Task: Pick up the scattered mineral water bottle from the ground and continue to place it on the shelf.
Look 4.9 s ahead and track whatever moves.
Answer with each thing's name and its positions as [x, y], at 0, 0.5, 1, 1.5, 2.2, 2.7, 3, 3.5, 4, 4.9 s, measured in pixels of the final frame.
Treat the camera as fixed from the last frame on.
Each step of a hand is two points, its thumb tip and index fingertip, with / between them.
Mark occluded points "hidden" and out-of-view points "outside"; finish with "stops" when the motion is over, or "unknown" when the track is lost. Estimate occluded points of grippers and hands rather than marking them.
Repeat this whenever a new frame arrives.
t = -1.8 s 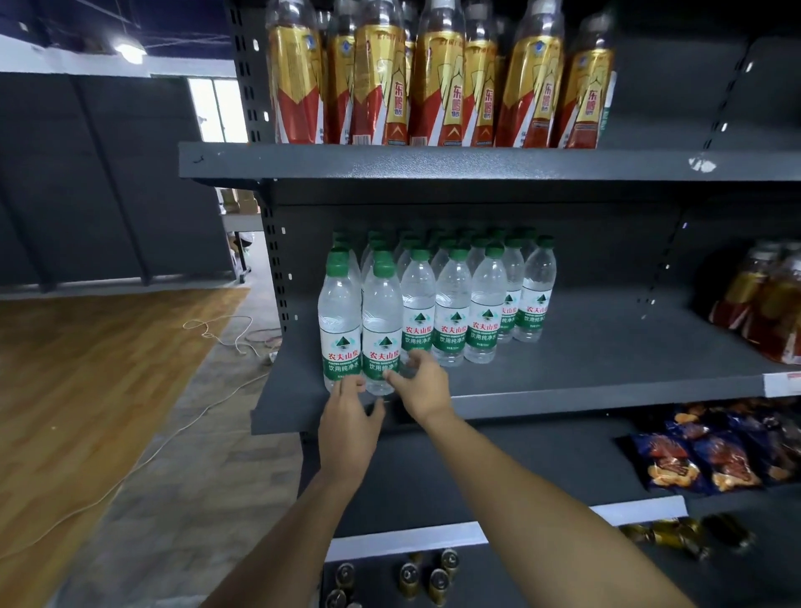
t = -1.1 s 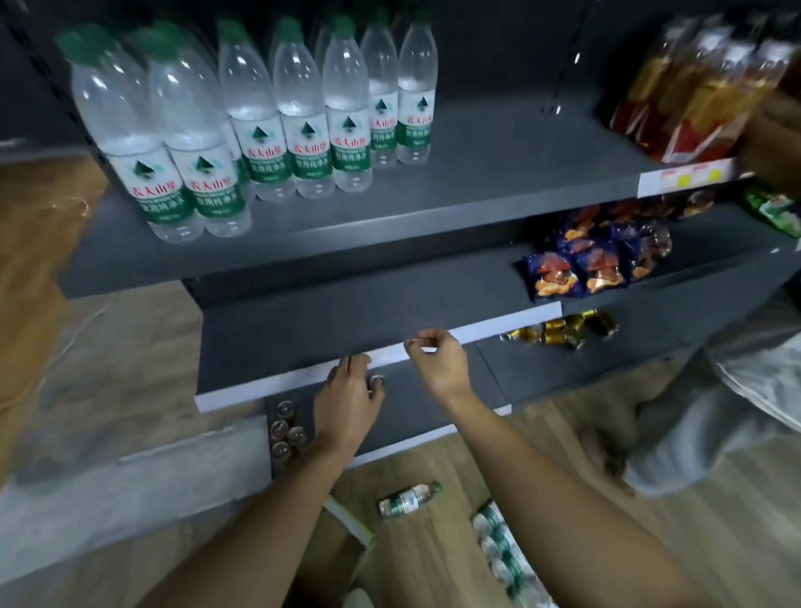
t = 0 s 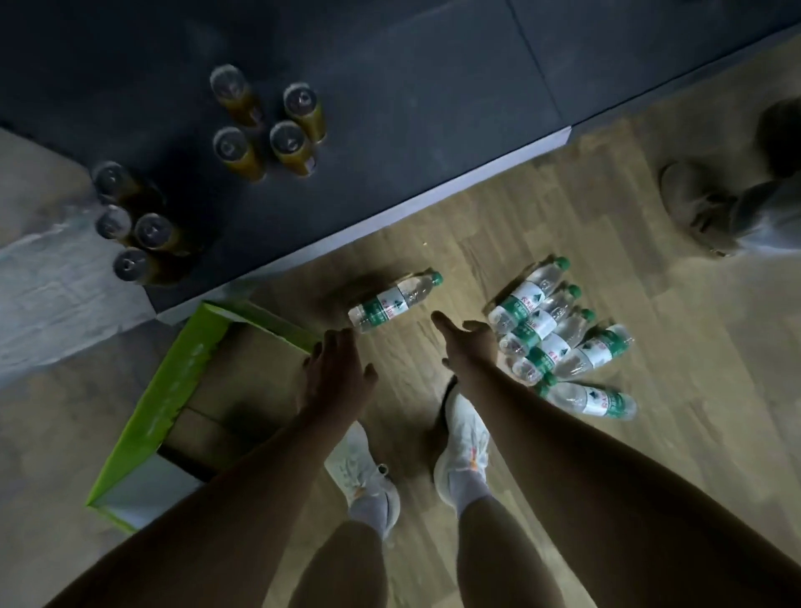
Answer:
green-capped mineral water bottle: [393, 301] [393, 301] [393, 302] [418, 339] [391, 422] hidden hidden hidden hidden hidden
left hand: [372, 359]/[346, 320] [379, 336]/[369, 311] [375, 337]/[366, 314] [408, 393]/[378, 344] [425, 528]/[350, 438] unknown
right hand: [432, 307]/[458, 321] [410, 289]/[420, 303] [398, 287]/[411, 294] [411, 318]/[435, 321] [387, 433]/[455, 343] unknown

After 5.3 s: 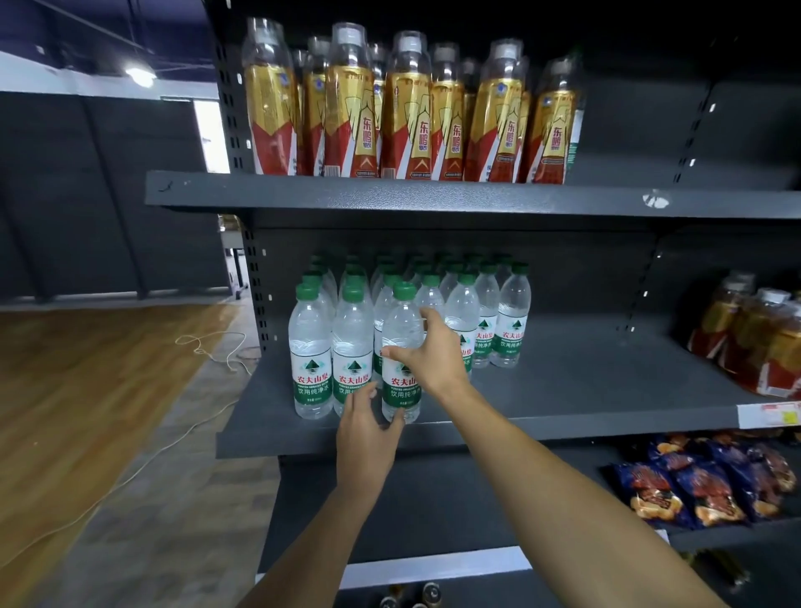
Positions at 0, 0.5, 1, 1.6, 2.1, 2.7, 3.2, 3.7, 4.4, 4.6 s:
left hand: [402, 412]/[379, 382] [395, 409]/[374, 382] [390, 410]/[368, 385] [399, 439]/[381, 412] [539, 571]/[519, 528] outside outside outside outside outside
right hand: [381, 349]/[419, 308] [374, 346]/[410, 311] [371, 346]/[410, 311] [401, 393]/[422, 375] [556, 520]/[573, 512] outside outside outside outside outside

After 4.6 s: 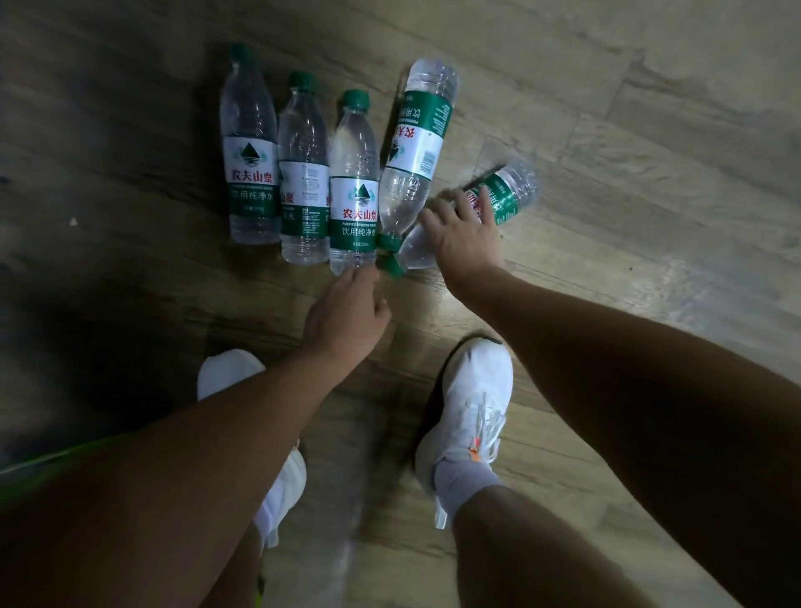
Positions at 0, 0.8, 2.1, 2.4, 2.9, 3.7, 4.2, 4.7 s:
green-capped mineral water bottle: [466, 214] [411, 257] hidden hidden hidden hidden hidden hidden
left hand: [384, 299]/[379, 275] [403, 363]/[355, 284] unknown
right hand: [445, 264]/[423, 205] [369, 248]/[442, 212] unknown

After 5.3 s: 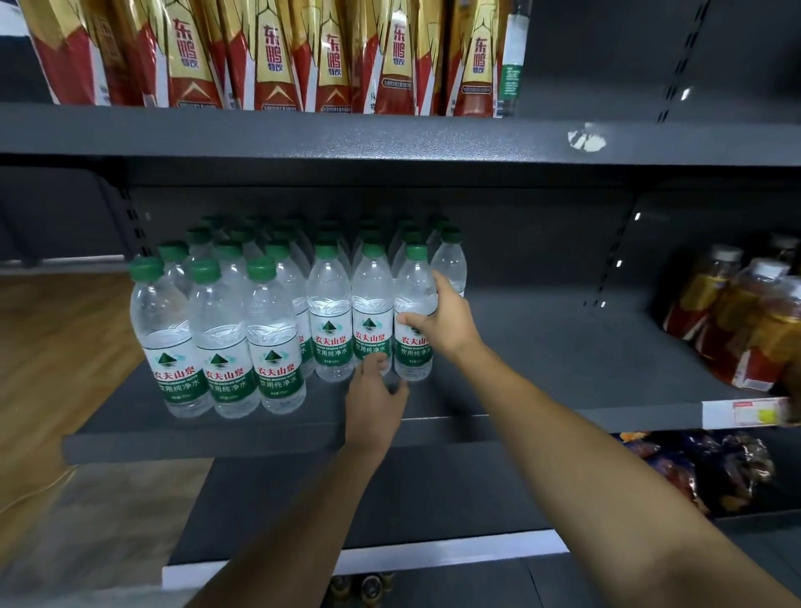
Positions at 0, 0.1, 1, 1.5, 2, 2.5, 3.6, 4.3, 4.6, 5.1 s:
left hand: [403, 380]/[386, 357] [404, 378]/[386, 357] [421, 437]/[421, 408] outside outside outside outside outside outside outside
right hand: [397, 318]/[420, 278] [396, 317]/[418, 279] [451, 388]/[463, 375] outside outside outside outside outside outside outside

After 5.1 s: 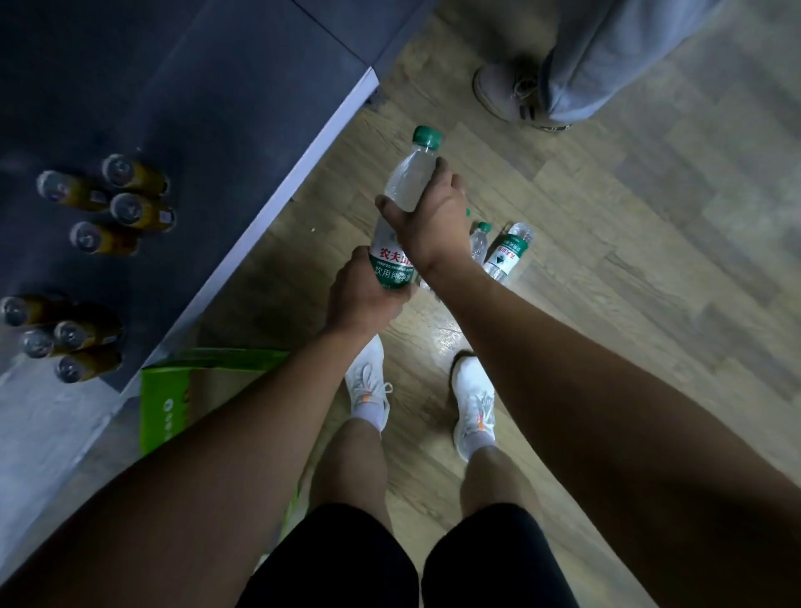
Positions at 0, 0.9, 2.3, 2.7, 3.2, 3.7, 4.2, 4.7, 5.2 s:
left hand: [415, 287]/[382, 265] [516, 446]/[251, 307] unknown

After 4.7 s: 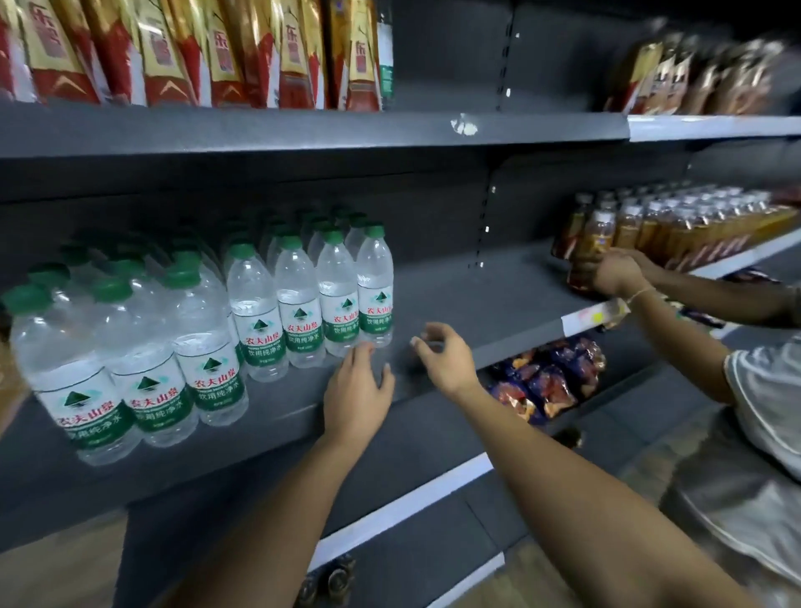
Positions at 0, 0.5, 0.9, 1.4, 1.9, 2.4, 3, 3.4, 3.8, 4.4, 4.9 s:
left hand: [385, 366]/[372, 349] [522, 498]/[516, 472] outside/[599, 585] outside outside outside outside outside outside outside outside
right hand: [413, 339]/[424, 330] [551, 500]/[562, 489] outside outside outside outside outside outside outside outside outside

